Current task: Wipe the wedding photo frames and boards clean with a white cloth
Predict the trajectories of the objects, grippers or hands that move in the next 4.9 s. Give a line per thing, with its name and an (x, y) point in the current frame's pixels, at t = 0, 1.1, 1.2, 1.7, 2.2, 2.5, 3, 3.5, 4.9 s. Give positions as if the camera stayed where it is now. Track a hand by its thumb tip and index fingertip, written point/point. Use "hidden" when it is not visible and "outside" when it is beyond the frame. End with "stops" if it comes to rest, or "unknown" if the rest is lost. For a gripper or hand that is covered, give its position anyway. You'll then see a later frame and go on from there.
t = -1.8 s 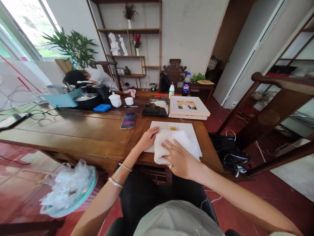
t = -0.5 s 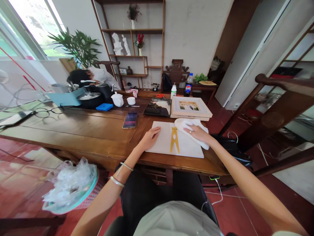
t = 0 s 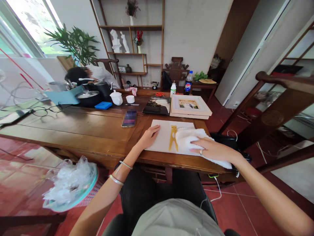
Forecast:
white cleaning cloth: (200, 145) (193, 133) (192, 129) (193, 138) (191, 128) (194, 140) (189, 125) (178, 136) (175, 140)
right hand: (192, 149)/(189, 148) (189, 138)/(184, 137) (185, 133)/(182, 131) (189, 149)/(181, 144) (183, 133)/(179, 130) (191, 152)/(180, 146) (180, 131)/(174, 128) (179, 149)/(168, 146) (172, 154)/(164, 150)

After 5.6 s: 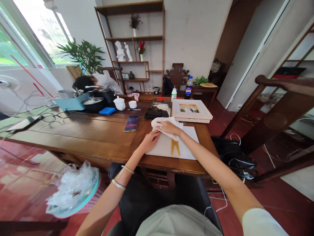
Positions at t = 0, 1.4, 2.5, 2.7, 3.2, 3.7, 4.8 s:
white cleaning cloth: (167, 127) (190, 128) (189, 136) (188, 153) (185, 127) (189, 148) (192, 144)
right hand: (157, 126)/(156, 122) (181, 131)/(179, 127) (187, 146)/(178, 141) (194, 170)/(179, 165) (181, 135)/(175, 128) (190, 164)/(176, 156) (189, 149)/(183, 141)

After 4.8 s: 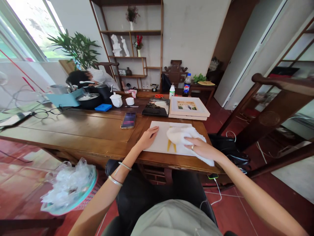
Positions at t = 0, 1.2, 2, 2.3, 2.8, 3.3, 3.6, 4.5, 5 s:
white cleaning cloth: (189, 141) (179, 125) (178, 126) (173, 127) (172, 138) (162, 122) (175, 124) (197, 140) (191, 129)
right hand: (187, 146)/(180, 138) (175, 131)/(168, 128) (173, 133)/(166, 129) (165, 136)/(161, 131) (168, 151)/(161, 147) (156, 124)/(153, 125) (170, 126)/(164, 124) (192, 144)/(185, 141) (187, 133)/(181, 131)

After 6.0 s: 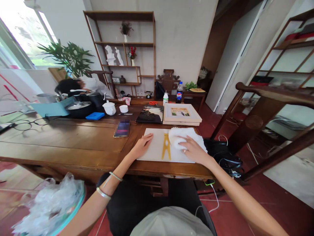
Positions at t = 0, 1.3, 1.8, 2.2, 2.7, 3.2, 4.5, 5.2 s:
white cleaning cloth: (186, 140) (188, 135) (189, 158) (186, 135) (188, 142) (167, 141) (160, 131) (189, 146)
right hand: (185, 150)/(177, 146) (184, 140)/(179, 136) (191, 172)/(179, 171) (180, 141)/(176, 137) (183, 142)/(179, 141) (163, 156)/(156, 150) (151, 132)/(149, 131) (186, 153)/(180, 149)

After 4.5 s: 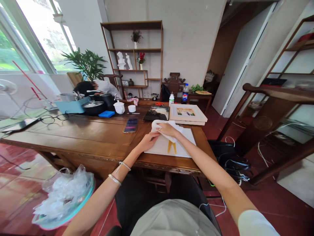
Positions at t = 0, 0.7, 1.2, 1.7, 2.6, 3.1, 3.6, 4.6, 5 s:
white cleaning cloth: (166, 128) (194, 142) (190, 134) (196, 151) (197, 154) (189, 131) (185, 128) (184, 129) (187, 148)
right hand: (158, 128)/(156, 127) (191, 148)/(185, 145) (184, 138)/(180, 135) (196, 158)/(186, 158) (202, 164)/(187, 163) (182, 139)/(179, 135) (187, 138)/(181, 134) (178, 136)/(175, 130) (185, 162)/(174, 151)

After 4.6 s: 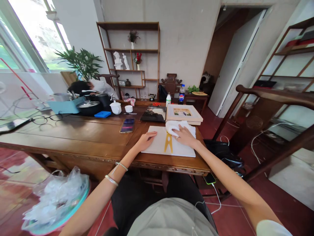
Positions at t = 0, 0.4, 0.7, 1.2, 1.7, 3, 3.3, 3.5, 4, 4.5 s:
white cleaning cloth: (181, 129) (183, 147) (181, 133) (182, 144) (180, 129) (168, 140) (164, 140) (168, 146) (162, 127) (182, 130)
right hand: (175, 136)/(172, 130) (181, 161)/(171, 151) (174, 141)/(171, 135) (176, 155)/(169, 150) (171, 135)/(170, 130) (161, 151)/(158, 146) (156, 152)/(154, 146) (163, 156)/(159, 153) (154, 128)/(154, 126) (175, 129)/(174, 128)

